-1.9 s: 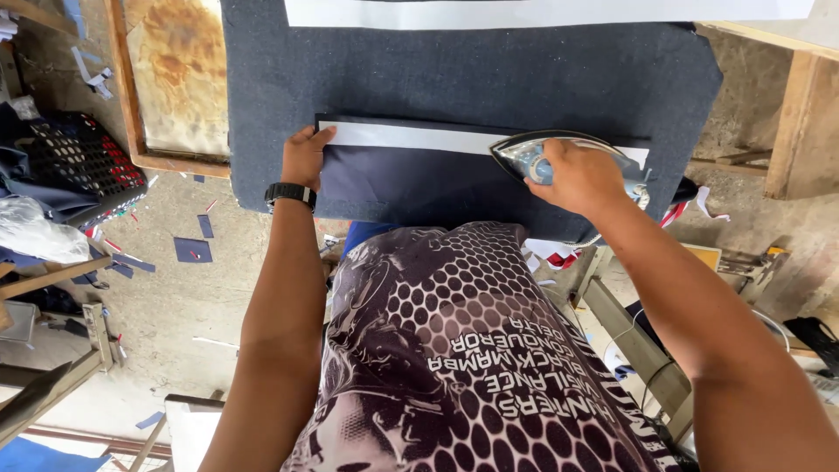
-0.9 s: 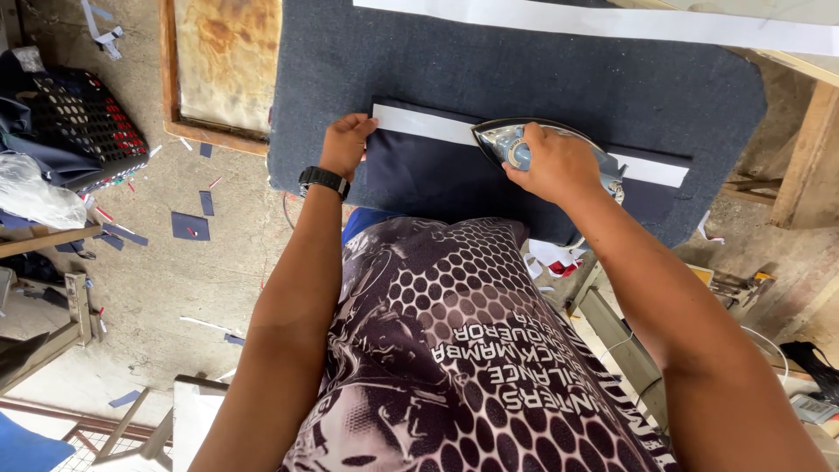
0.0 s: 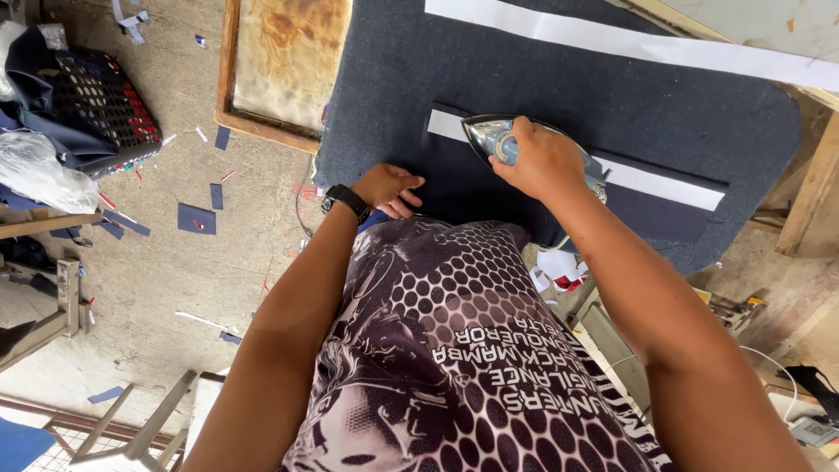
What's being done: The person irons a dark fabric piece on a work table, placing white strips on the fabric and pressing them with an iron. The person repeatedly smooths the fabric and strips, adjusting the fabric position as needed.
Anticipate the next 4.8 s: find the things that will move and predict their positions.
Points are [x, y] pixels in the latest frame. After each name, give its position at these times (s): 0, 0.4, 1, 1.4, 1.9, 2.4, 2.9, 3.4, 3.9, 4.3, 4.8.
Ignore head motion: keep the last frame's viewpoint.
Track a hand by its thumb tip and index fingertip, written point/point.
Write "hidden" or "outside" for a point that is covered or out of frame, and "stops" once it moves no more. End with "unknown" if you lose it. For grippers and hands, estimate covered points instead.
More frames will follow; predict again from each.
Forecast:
blue and silver clothes iron: [528, 151] [497, 143] [471, 138] [463, 132] [462, 131] [462, 131] [457, 124] [482, 147] [462, 136] [456, 146] [448, 142]
left hand: [424, 182]/[419, 189] [418, 186]/[417, 192] [393, 165]/[400, 178] stops
right hand: [492, 167]/[522, 138] [464, 155]/[491, 127] [439, 138]/[468, 116] [428, 129]/[462, 109] [428, 128]/[461, 109] [428, 125]/[461, 108] [425, 115]/[458, 96] [457, 140]/[497, 121] [435, 127]/[478, 104] [437, 134]/[476, 109] [435, 122]/[476, 106]

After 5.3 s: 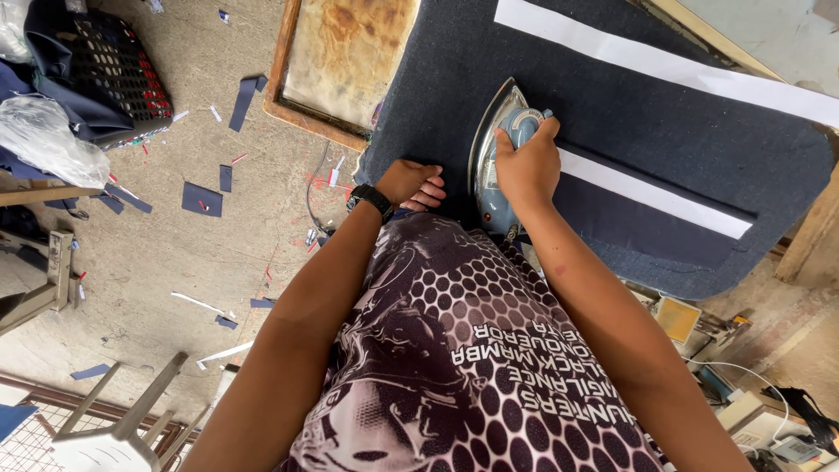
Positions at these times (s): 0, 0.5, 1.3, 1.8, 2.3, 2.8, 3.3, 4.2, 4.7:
blue and silver clothes iron: [505, 155] [502, 146] [503, 153] [541, 161] [584, 181] [609, 194] [597, 183] [694, 225] [698, 220]
left hand: [441, 171]/[444, 184] [440, 172]/[444, 184] [441, 169]/[443, 184] [460, 162]/[461, 142] [528, 188]/[540, 143] [534, 190]/[544, 146] [495, 152]/[474, 113] [486, 126]/[473, 133] [499, 135]/[493, 130]
right hand: [497, 136]/[538, 126] [495, 121]/[536, 109] [493, 131]/[531, 120] [534, 143]/[574, 134] [576, 166]/[615, 154] [600, 182]/[637, 170] [591, 164]/[625, 155] [682, 225]/[713, 208] [675, 232]/[694, 201]

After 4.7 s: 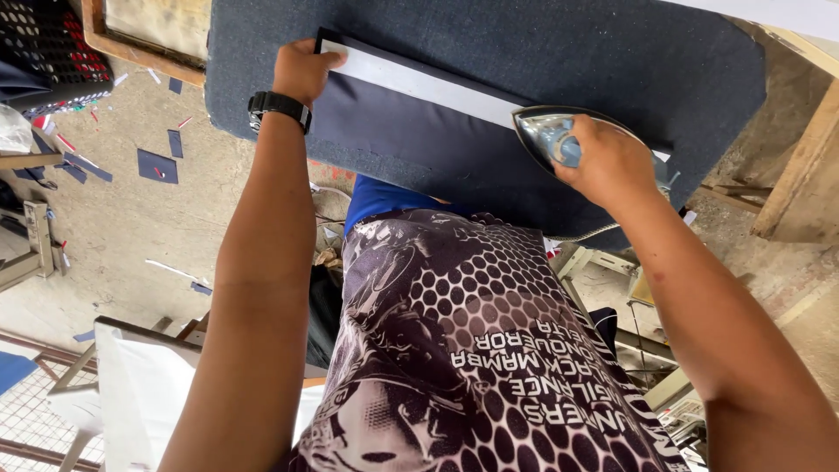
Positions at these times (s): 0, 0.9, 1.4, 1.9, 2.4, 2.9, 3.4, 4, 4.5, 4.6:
blue and silver clothes iron: [583, 151] [515, 122] [492, 110] [537, 130] [622, 164] [665, 180] [680, 186] [666, 187] [631, 180] [625, 173]
navy fabric piece with white strip: [478, 128] [478, 127] [478, 128] [479, 128] [484, 137] [486, 138] [489, 138] [480, 136] [469, 156] [467, 144]
left hand: [344, 56]/[341, 53] [329, 61]/[305, 63] [327, 54]/[320, 63] [324, 59]/[304, 62] [329, 62]/[316, 67] [330, 62]/[315, 67] [330, 63]/[315, 68] [335, 69]/[331, 77] [313, 65]/[316, 74] [323, 62]/[325, 65]
right hand: [558, 167]/[579, 127] [487, 141]/[503, 99] [458, 131]/[472, 91] [502, 146]/[517, 115] [595, 177]/[619, 141] [644, 193]/[669, 160] [660, 199]/[687, 163] [652, 198]/[676, 162] [614, 191]/[650, 159] [613, 186]/[640, 158]

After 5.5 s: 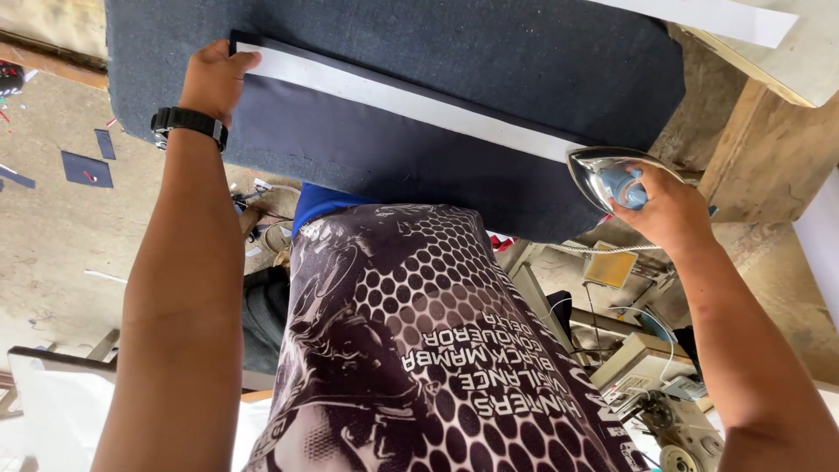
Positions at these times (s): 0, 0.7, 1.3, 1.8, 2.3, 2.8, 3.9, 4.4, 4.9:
blue and silver clothes iron: [629, 187] [573, 162] [524, 153] [522, 149] [524, 147] [470, 135] [392, 114] [373, 110] [371, 113]
navy fabric piece with white strip: [433, 138] [414, 134] [411, 136] [399, 132] [396, 131] [400, 127] [390, 137] stops
left hand: [253, 56]/[230, 71] [258, 58]/[234, 71] [284, 59]/[282, 54] [277, 60]/[280, 61] [274, 58]/[274, 71] [269, 59]/[278, 66] [236, 102]/[243, 126] [234, 102]/[237, 125] [239, 107]/[241, 124]
right hand: [614, 204]/[632, 169] [555, 184]/[573, 143] [509, 167]/[530, 132] [508, 163]/[536, 127] [510, 157]/[544, 137] [451, 147]/[484, 133] [371, 128]/[409, 100] [350, 122]/[390, 95] [346, 124]/[373, 97]

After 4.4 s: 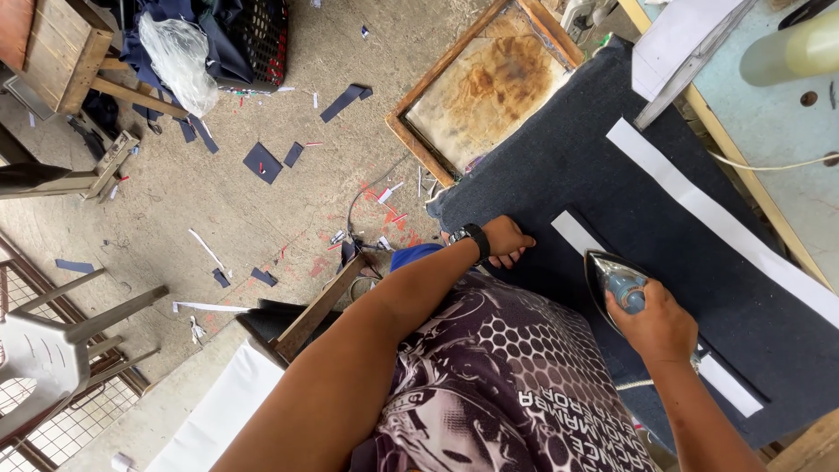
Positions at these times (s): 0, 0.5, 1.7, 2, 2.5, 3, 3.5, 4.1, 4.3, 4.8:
blue and silver clothes iron: [631, 299] [637, 304] [595, 253] [595, 254] [595, 257] [604, 272] [581, 251] [680, 344] [697, 363] [675, 339]
navy fabric piece with white strip: [629, 317] [629, 317] [629, 317] [629, 317] [629, 317] [629, 317] [629, 317] [629, 317] [640, 324] [648, 330]
left hand: [535, 243]/[524, 256] [531, 245]/[521, 253] [535, 247]/[525, 255] [536, 247]/[525, 255] [536, 249]/[526, 257] [534, 249]/[525, 258] [508, 231]/[506, 242] [548, 241]/[528, 222] [544, 221]/[527, 206] [559, 225]/[552, 229]
right hand: [609, 298]/[646, 295] [609, 298]/[647, 297] [564, 252]/[602, 243] [564, 252]/[602, 244] [565, 254]/[603, 244] [570, 267]/[609, 266] [547, 245]/[583, 238] [649, 334]/[688, 339] [668, 354]/[704, 354] [636, 325]/[672, 323]

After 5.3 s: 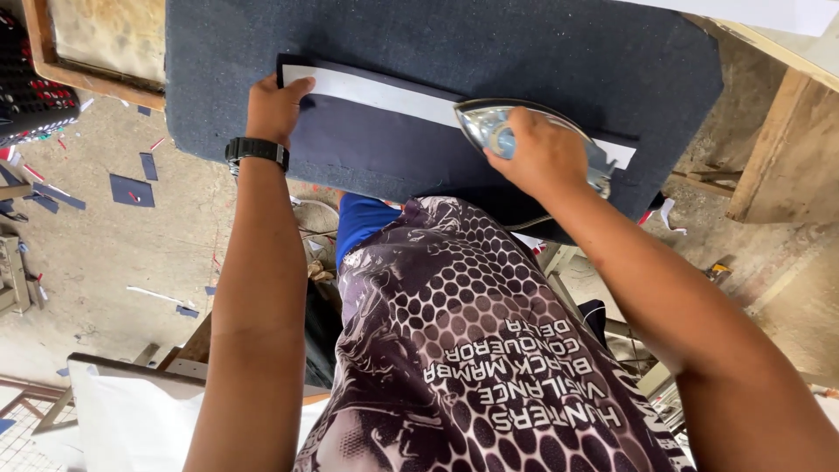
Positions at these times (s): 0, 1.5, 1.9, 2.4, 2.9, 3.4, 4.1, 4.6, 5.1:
blue and silver clothes iron: [531, 143] [647, 175] [645, 174] [629, 166] [613, 160] [602, 155] [577, 148] [551, 141] [573, 150]
navy fabric piece with white strip: [446, 138] [462, 144] [461, 145] [458, 144] [457, 142] [456, 142] [454, 143] [455, 142] [447, 144]
left hand: [311, 81]/[312, 80] [310, 83]/[307, 84] [310, 84]/[308, 82] [310, 83]/[308, 77] [311, 83]/[310, 76] [309, 83]/[309, 80] [307, 83]/[308, 85] [303, 87]/[272, 104] [292, 92]/[280, 103]
right hand: [489, 154]/[519, 128] [626, 183]/[665, 175] [623, 182]/[664, 172] [605, 175]/[638, 150] [587, 166]/[622, 149] [572, 162]/[607, 146] [539, 157]/[573, 137] [505, 152]/[537, 126] [528, 161]/[560, 133]

